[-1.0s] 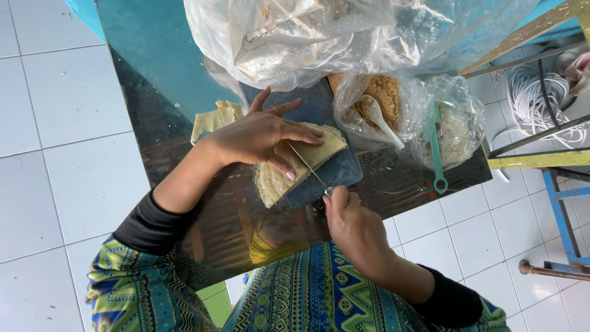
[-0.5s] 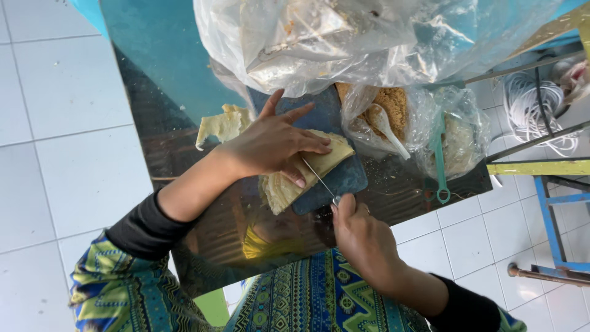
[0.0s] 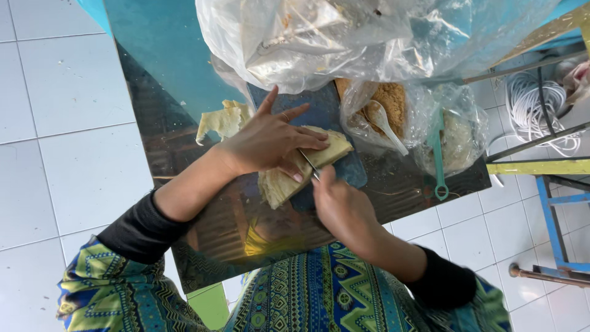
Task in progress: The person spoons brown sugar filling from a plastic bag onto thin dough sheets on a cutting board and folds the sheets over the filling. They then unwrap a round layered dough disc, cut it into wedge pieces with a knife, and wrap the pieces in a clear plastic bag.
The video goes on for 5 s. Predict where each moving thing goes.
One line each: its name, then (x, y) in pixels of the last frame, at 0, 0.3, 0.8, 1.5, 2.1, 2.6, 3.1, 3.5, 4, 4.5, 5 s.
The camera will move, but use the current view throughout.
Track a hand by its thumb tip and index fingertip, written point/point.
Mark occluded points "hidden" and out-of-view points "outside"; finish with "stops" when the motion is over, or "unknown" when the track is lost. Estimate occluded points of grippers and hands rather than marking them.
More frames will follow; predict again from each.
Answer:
steel kitchen knife: (311, 166) (322, 175) (310, 174) (313, 177) (303, 168) (308, 166) (317, 182) (312, 178) (306, 173) (312, 177) (317, 179)
folded layered dough stack: (301, 162) (301, 162) (297, 165) (295, 165) (297, 166) (293, 155) (297, 153) (296, 150) (297, 151) stops
left hand: (298, 186)/(329, 143) (299, 184)/(325, 143) (291, 189)/(324, 144) (288, 186)/(322, 141) (292, 190)/(328, 145) (288, 176)/(327, 134) (345, 175)/(338, 157) (338, 163)/(343, 156) (330, 141)/(347, 154) (349, 166)/(350, 157) (350, 169)/(353, 152)
right hand: (319, 184)/(332, 186) (329, 197)/(343, 198) (317, 195)/(329, 193) (320, 198)/(333, 198) (309, 186)/(321, 186) (312, 184)/(324, 186) (317, 189)/(328, 184) (309, 187)/(319, 182) (307, 182)/(318, 177) (317, 189)/(326, 187) (318, 189)/(329, 190)

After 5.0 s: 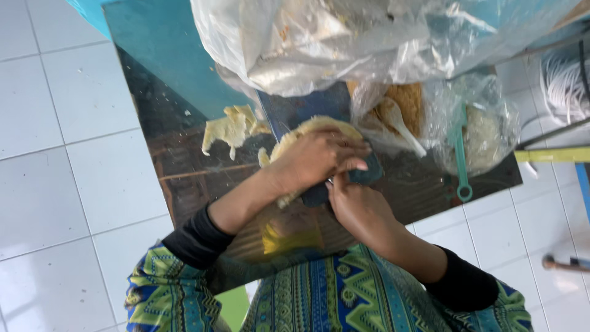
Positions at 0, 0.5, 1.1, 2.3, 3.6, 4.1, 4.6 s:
steel kitchen knife: (330, 180) (333, 184) (564, 129) hidden hidden hidden hidden
large clear plastic bag: (355, 41) (355, 41) (355, 41) (349, 25) (355, 39) (325, 38) (299, 66)
folded layered dough stack: (311, 154) (314, 158) (320, 162) (323, 161) (327, 168) stops
left hand: (364, 170)/(367, 152) (361, 170)/(366, 152) (360, 169)/(363, 152) (335, 144)/(341, 129) (306, 190)/(301, 167) (166, 138)/(231, 132) (74, 96)/(114, 68)
right hand: (331, 190)/(342, 190) (337, 199)/(351, 198) (569, 145)/(552, 151) outside (563, 13)/outside (477, 33)/(488, 24) (413, 110)/(426, 108)

